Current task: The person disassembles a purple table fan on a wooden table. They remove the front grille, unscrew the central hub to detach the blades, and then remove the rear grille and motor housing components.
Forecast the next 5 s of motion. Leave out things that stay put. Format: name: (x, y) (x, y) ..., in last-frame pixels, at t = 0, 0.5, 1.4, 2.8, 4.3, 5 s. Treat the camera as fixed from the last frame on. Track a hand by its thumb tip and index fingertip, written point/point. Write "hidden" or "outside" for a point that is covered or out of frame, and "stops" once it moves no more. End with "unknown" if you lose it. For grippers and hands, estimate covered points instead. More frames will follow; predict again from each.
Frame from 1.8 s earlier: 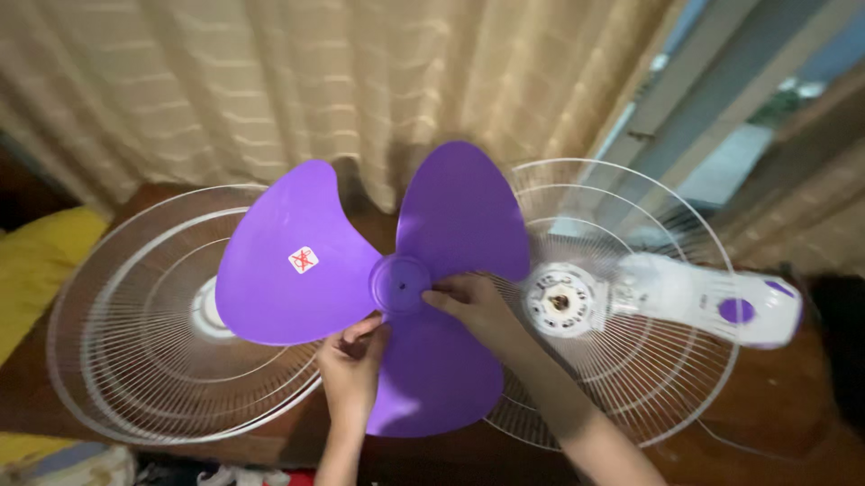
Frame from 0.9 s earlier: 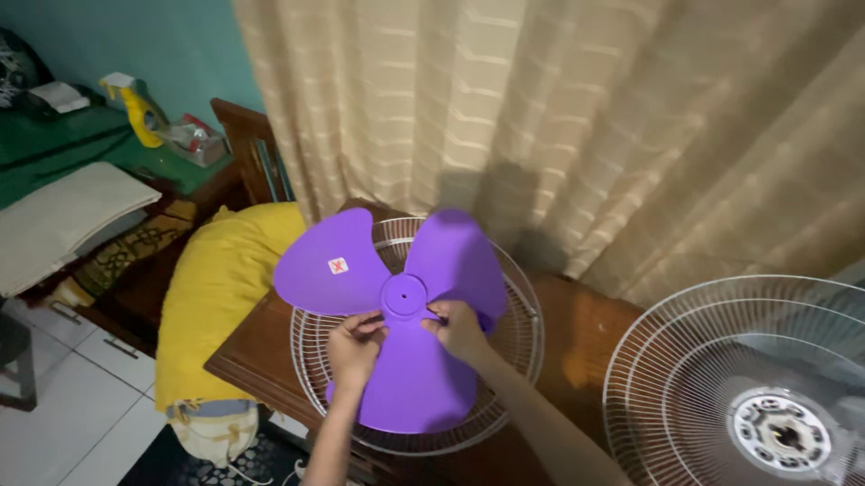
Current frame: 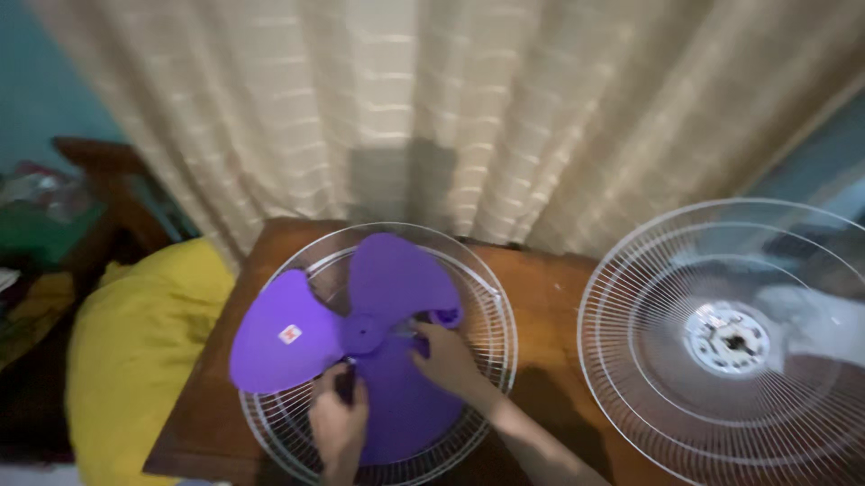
purple three-blade fan propeller: (362, 333) (353, 309) stops
white wire rear fan grille: (737, 344) (737, 344) (706, 341) (714, 354) (678, 339) (706, 334)
white and purple fan motor body: (818, 321) (818, 321) (818, 321) outside outside outside
left hand: (357, 380)/(340, 369) (527, 358)/(521, 335) (733, 373)/(707, 307) (606, 286)/(612, 269) (588, 335)/(552, 312) (570, 314)/(572, 304)
right hand: (410, 353)/(408, 322) (563, 367)/(567, 337) (745, 378)/(787, 342) (720, 366)/(760, 342) outside outside

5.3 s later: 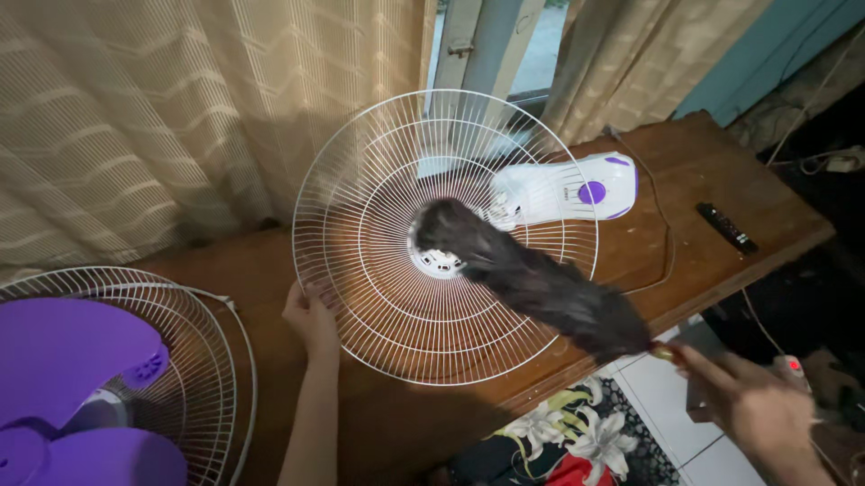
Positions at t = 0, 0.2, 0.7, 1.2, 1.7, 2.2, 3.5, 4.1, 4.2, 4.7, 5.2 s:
black feather duster: (547, 290) (612, 330) (533, 307) (762, 222) (622, 243) (628, 243) (585, 225) stops
white and purple fan motor body: (547, 192) (547, 192) (547, 192) (547, 192) (547, 192) (547, 192) (527, 176) stops
left hand: (311, 284)/(314, 271) (310, 283)/(316, 270) (310, 284)/(311, 271) (397, 293)/(369, 271) (431, 279)/(405, 254) (424, 279)/(400, 252) (438, 280)/(430, 221) (441, 282)/(432, 224) (442, 282)/(432, 223) (388, 248)/(338, 195) (335, 237)/(325, 233)
right hand: (701, 405)/(688, 356) (744, 408)/(739, 379) (683, 388)/(673, 347) (812, 387)/(828, 376) (629, 306)/(640, 296) (645, 275)/(673, 263) (419, 256)/(464, 256) (424, 271)/(465, 251) (428, 270)/(466, 251) (451, 270)/(464, 228) (433, 270)/(459, 239)

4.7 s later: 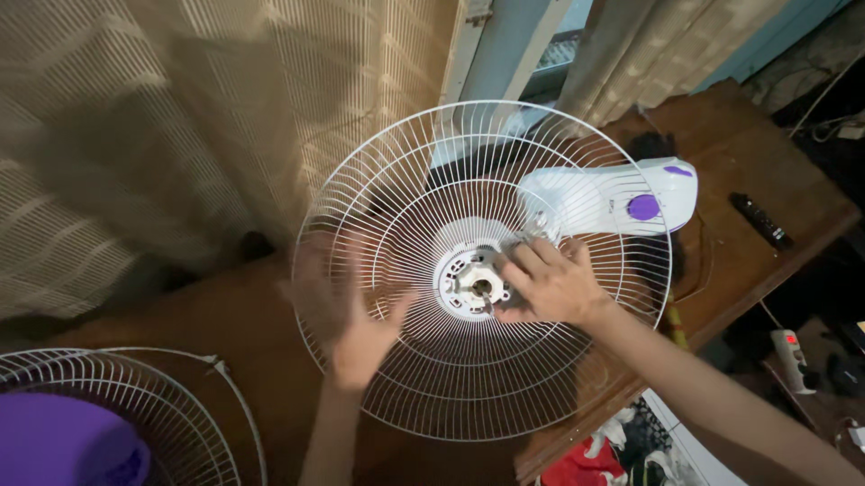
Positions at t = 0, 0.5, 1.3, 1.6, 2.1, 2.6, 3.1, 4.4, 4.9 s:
white wire rear fan grille: (480, 273) (479, 273) (486, 274) (490, 275) (495, 276) stops
white and purple fan motor body: (589, 201) (589, 202) (589, 199) (590, 201) (588, 191) (585, 183) (584, 181) (586, 176) (593, 189)
white plastic lock nut: (480, 285) (475, 286) (487, 285) (492, 290) (500, 292) (501, 290) (501, 288) (503, 289) (507, 296)
left hand: (417, 292)/(354, 238) (349, 279)/(335, 272) (359, 280)/(340, 277) (363, 279)/(344, 280) (369, 300)/(345, 300) (371, 309)/(342, 309) (371, 309)/(346, 307) (445, 329)/(400, 289) (481, 333)/(495, 262)
right hand: (490, 310)/(505, 261) (471, 312)/(499, 273) (471, 308)/(515, 283) (469, 309)/(517, 300) (468, 293)/(519, 296) (467, 299)/(520, 297) (474, 308)/(523, 294) (490, 317)/(530, 271) (475, 311)/(522, 295)

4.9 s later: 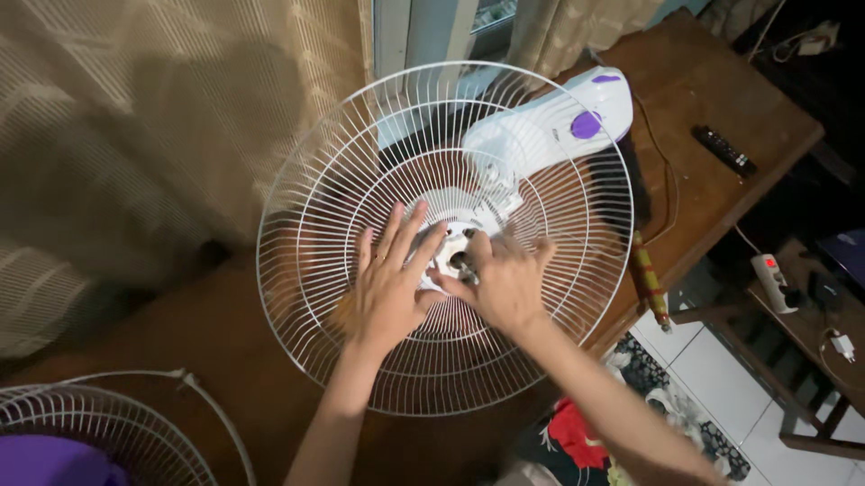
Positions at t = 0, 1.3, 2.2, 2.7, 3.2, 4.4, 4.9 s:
white and purple fan motor body: (535, 136) (536, 144) (543, 147) (542, 147) (546, 152) (554, 155) (558, 152)
left hand: (442, 298)/(444, 225) (439, 301)/(438, 227) (441, 301)/(437, 228) (438, 291)/(438, 228) (443, 280)/(438, 228) stops
right hand: (432, 277)/(478, 255) (434, 290)/(477, 233) (468, 262)/(441, 246) (446, 283)/(459, 235) (467, 298)/(456, 239) (444, 288)/(465, 237) (471, 267)/(444, 247)

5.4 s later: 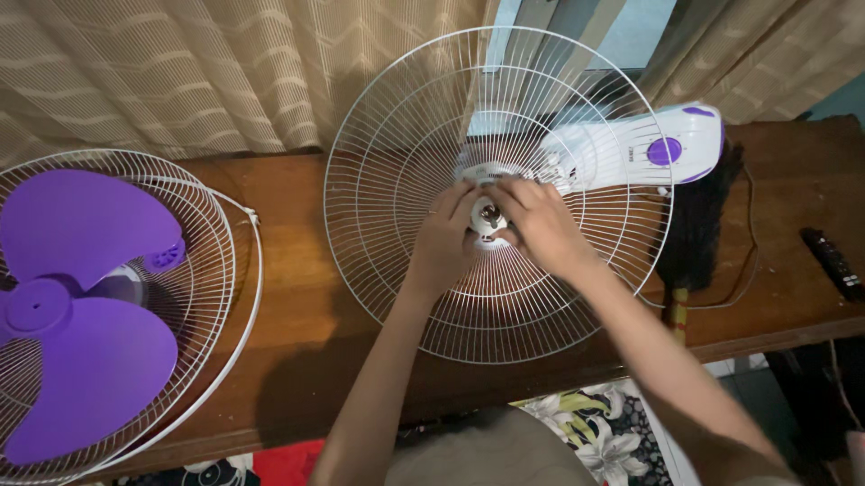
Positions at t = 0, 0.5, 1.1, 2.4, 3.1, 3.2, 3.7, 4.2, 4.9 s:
white wire rear fan grille: (495, 198) (498, 202) (496, 205) (493, 219) (490, 215) (489, 215) (495, 220) (492, 217) (489, 224)
left hand: (474, 235)/(477, 192) (469, 231)/(470, 205) (479, 230)/(474, 200) (471, 242)/(477, 202) (471, 242)/(477, 205) (470, 241)/(477, 206) (469, 243)/(475, 206) (474, 241)/(482, 205) (480, 251)/(477, 213)
right hand: (496, 236)/(488, 189) (490, 247)/(509, 196) (496, 237)/(493, 182) (502, 252)/(489, 202) (484, 253)/(514, 211) (480, 254)/(515, 210) (511, 250)/(489, 209) (482, 250)/(509, 202) (487, 254)/(498, 207)

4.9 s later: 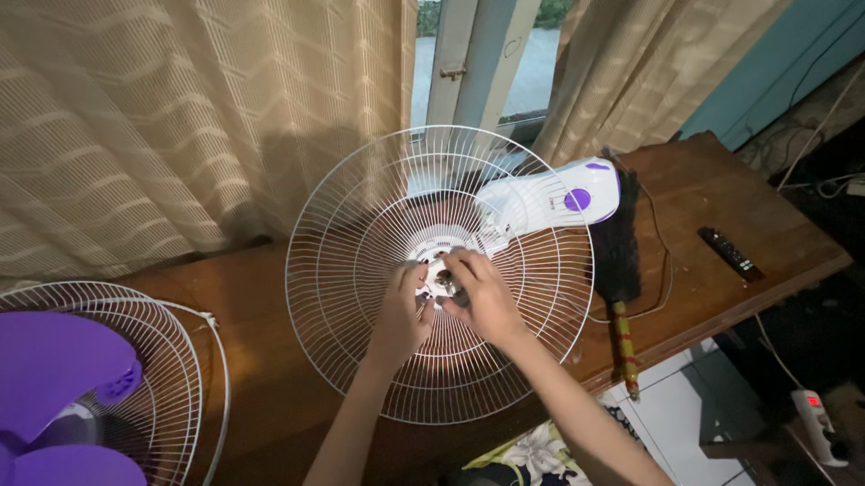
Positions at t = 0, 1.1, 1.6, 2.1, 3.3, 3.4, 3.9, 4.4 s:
white wire rear fan grille: (439, 274) (438, 280) (442, 279) (442, 281) (457, 287) stops
white plastic lock nut: (442, 278) (434, 283) (434, 280) (438, 282) (442, 293) (443, 294) (444, 300) (441, 316)
left hand: (436, 301)/(426, 266) (420, 301)/(417, 262) (427, 300)/(415, 262) (435, 299)/(426, 269) (442, 312)/(428, 279) (442, 313)/(429, 282) (444, 318)/(429, 287) (436, 338)/(436, 306)
right hand: (443, 302)/(445, 257) (439, 301)/(440, 257) (456, 296)/(427, 261) (435, 306)/(443, 260) (444, 317)/(445, 272) (443, 318)/(447, 273) (447, 321)/(453, 278) (449, 329)/(462, 306)

